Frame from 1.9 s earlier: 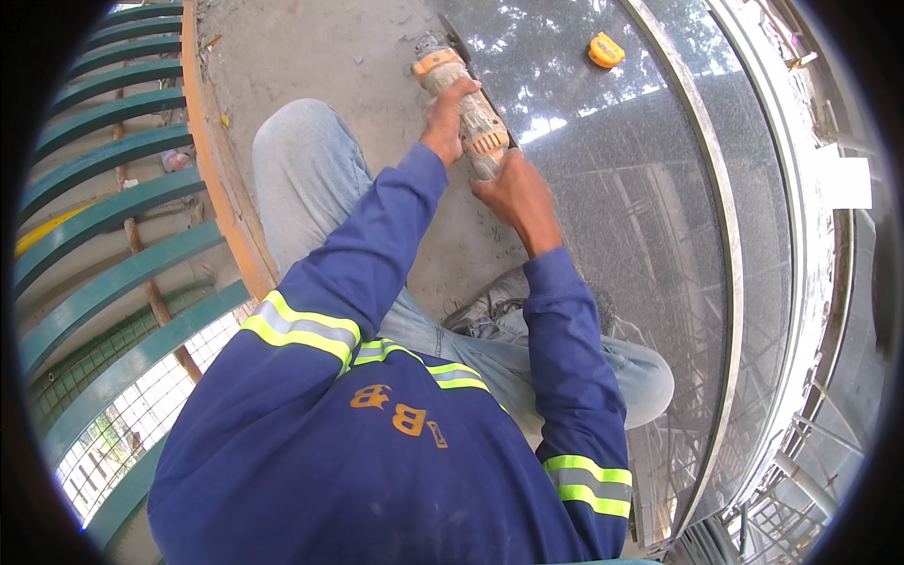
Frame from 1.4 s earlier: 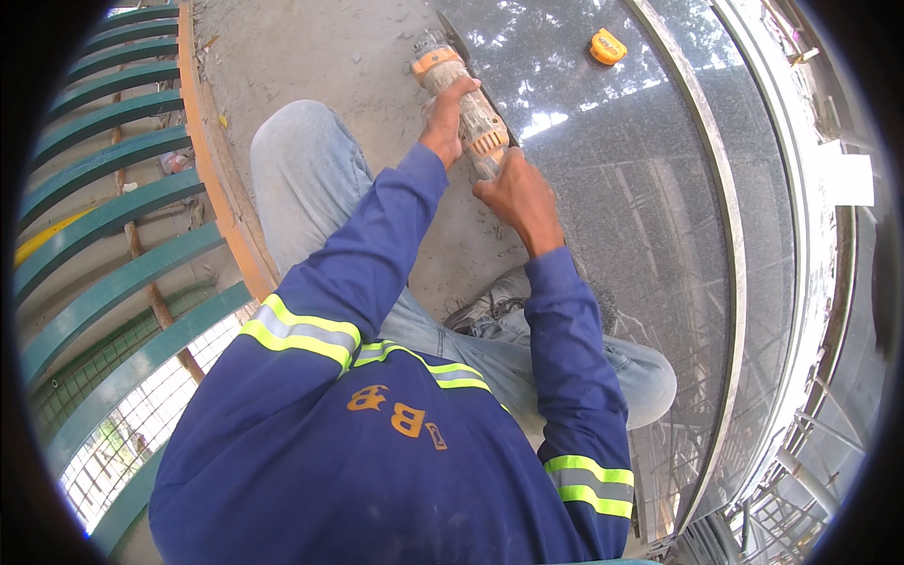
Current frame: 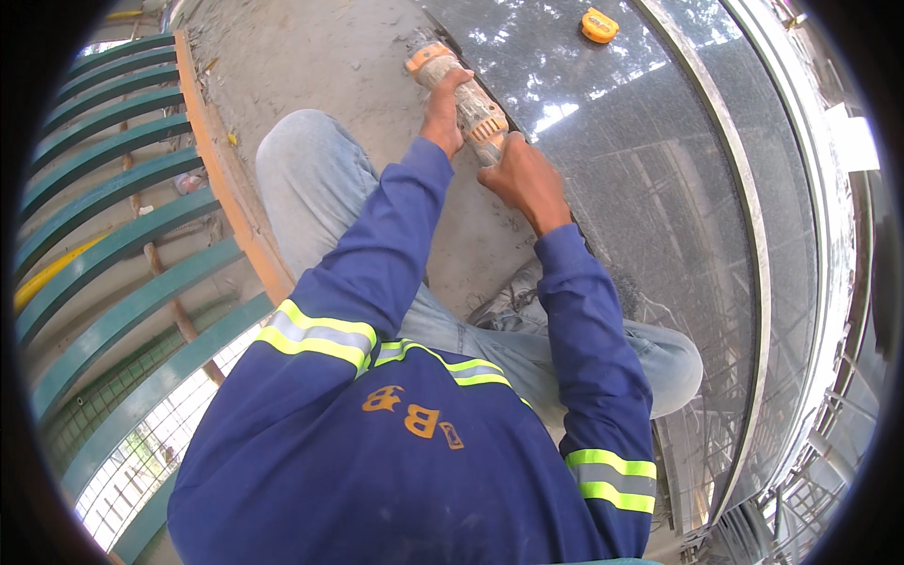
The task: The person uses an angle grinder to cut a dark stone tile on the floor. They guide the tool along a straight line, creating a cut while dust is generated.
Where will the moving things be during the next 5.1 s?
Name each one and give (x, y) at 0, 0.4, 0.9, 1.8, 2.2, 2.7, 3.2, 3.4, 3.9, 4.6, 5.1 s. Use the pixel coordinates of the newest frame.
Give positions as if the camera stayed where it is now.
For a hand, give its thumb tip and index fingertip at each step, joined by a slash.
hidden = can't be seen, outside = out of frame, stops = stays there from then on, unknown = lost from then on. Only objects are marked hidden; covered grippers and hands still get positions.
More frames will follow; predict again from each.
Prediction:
right hand: (491, 174)/(512, 158) (491, 173)/(511, 158) (494, 178)/(514, 162) (494, 180)/(515, 165) (494, 182)/(515, 165) (492, 174)/(511, 156) (494, 185)/(517, 167) (495, 184)/(518, 166) (493, 182)/(517, 165) (499, 192)/(522, 176) (491, 180)/(513, 163)

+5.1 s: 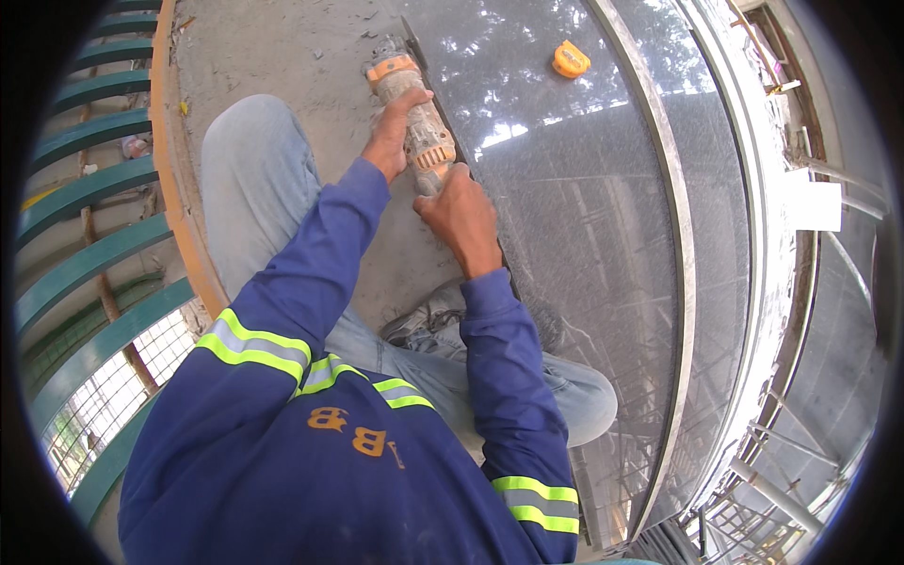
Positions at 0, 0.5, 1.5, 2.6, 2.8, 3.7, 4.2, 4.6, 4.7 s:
orange and grey angle grinder: (414, 112) (413, 117) (412, 113) (439, 118) (460, 114) (524, 112) (510, 94) (569, 119) (572, 118)
left hand: (428, 95)/(426, 98) (425, 98)/(422, 102) (423, 95)/(420, 98) (451, 102)/(447, 102) (478, 103)/(469, 102) (550, 130)/(529, 112) (499, 84)/(496, 70) (571, 99)/(574, 109) (583, 96)/(581, 103)
right hand: (428, 202)/(453, 188) (428, 211)/(454, 197) (425, 200)/(446, 189) (461, 223)/(491, 207) (481, 222)/(512, 206) (512, 215)/(539, 198) (484, 215)/(495, 201) (510, 194)/(517, 186) (519, 192)/(528, 185)

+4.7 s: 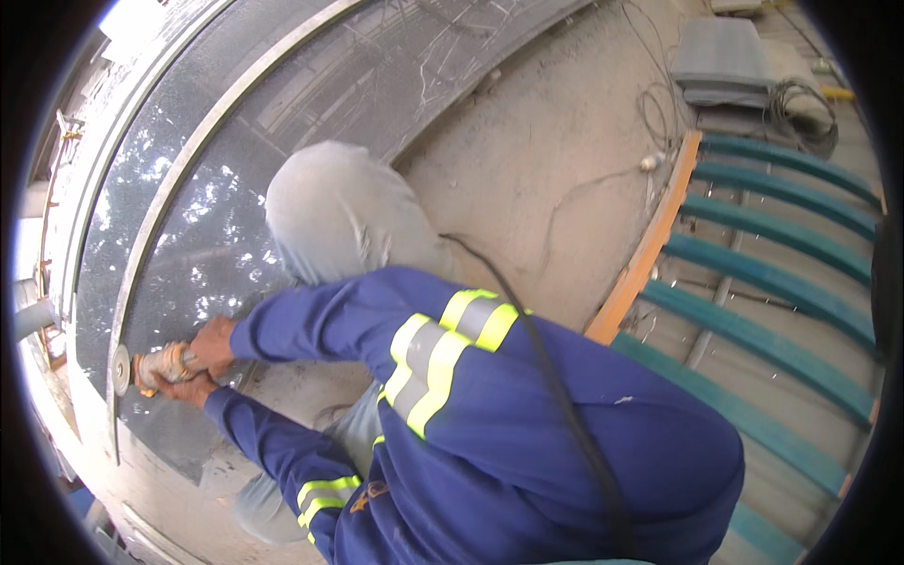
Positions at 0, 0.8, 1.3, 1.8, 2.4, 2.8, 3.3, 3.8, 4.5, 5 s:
orange and grey angle grinder: (164, 367) (162, 329) (167, 342) (185, 311) (184, 306) (195, 288) (194, 279) (195, 277) (178, 338) (204, 476)
left hand: (151, 367)/(157, 348) (160, 317)/(166, 309) (178, 319)/(180, 310) (182, 297)/(198, 307) (169, 451)/(171, 452) (161, 439)/(175, 445) (160, 436)/(174, 439) (166, 440)/(178, 441) (207, 471)/(204, 474) (184, 501)/(181, 474)
right hand: (219, 368)/(215, 357) (230, 324)/(221, 312) (239, 311)/(236, 306) (249, 293)/(241, 274) (243, 297)/(249, 274) (249, 288)/(257, 266) (249, 289)/(258, 266) (253, 289)/(263, 267) (244, 323)/(253, 298) (255, 443)/(255, 423)

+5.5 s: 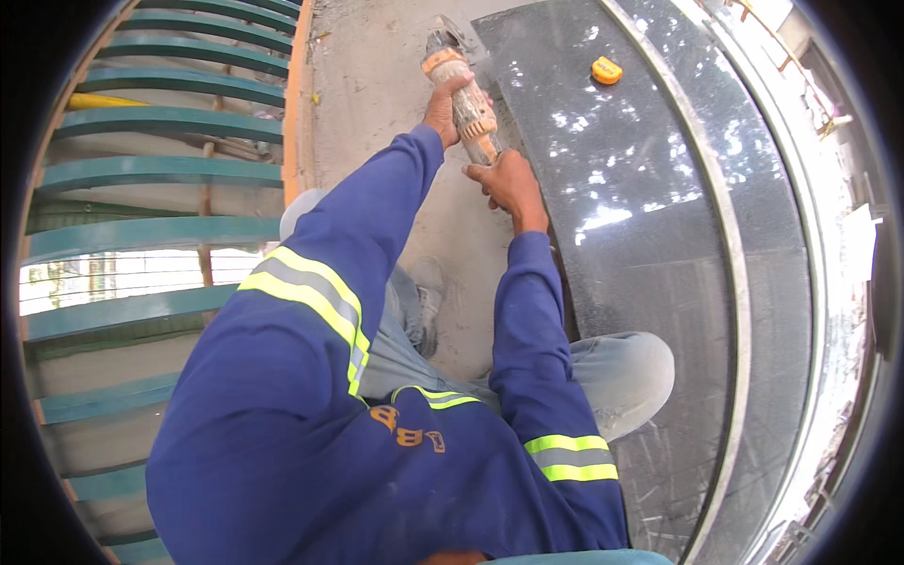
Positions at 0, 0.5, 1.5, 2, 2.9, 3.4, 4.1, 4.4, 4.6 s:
orange and grey angle grinder: (460, 96) (474, 106) (482, 100) (482, 101) (484, 105) stops
left hand: (459, 79)/(467, 85) (490, 92)/(489, 96) (495, 84)/(491, 88) (495, 88)/(492, 90) (497, 92)/(494, 95) stops
right hand: (466, 173)/(489, 173) (484, 173)/(506, 163) (486, 159)/(506, 155) (488, 159)/(509, 154) (489, 167)/(508, 160) (488, 170)/(509, 163) stops

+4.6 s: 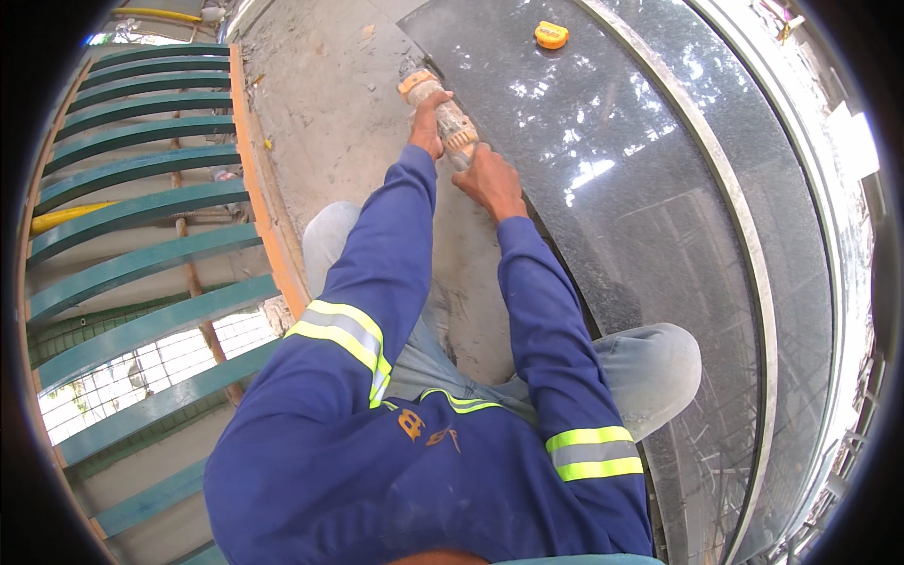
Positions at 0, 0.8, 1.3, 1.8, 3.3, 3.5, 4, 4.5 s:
right hand: (461, 176)/(481, 160) (467, 181)/(487, 168) (470, 183)/(489, 167) (474, 178)/(493, 167) (477, 187)/(497, 173) (476, 189)/(496, 176) (477, 185)/(496, 171) (468, 176)/(487, 162)

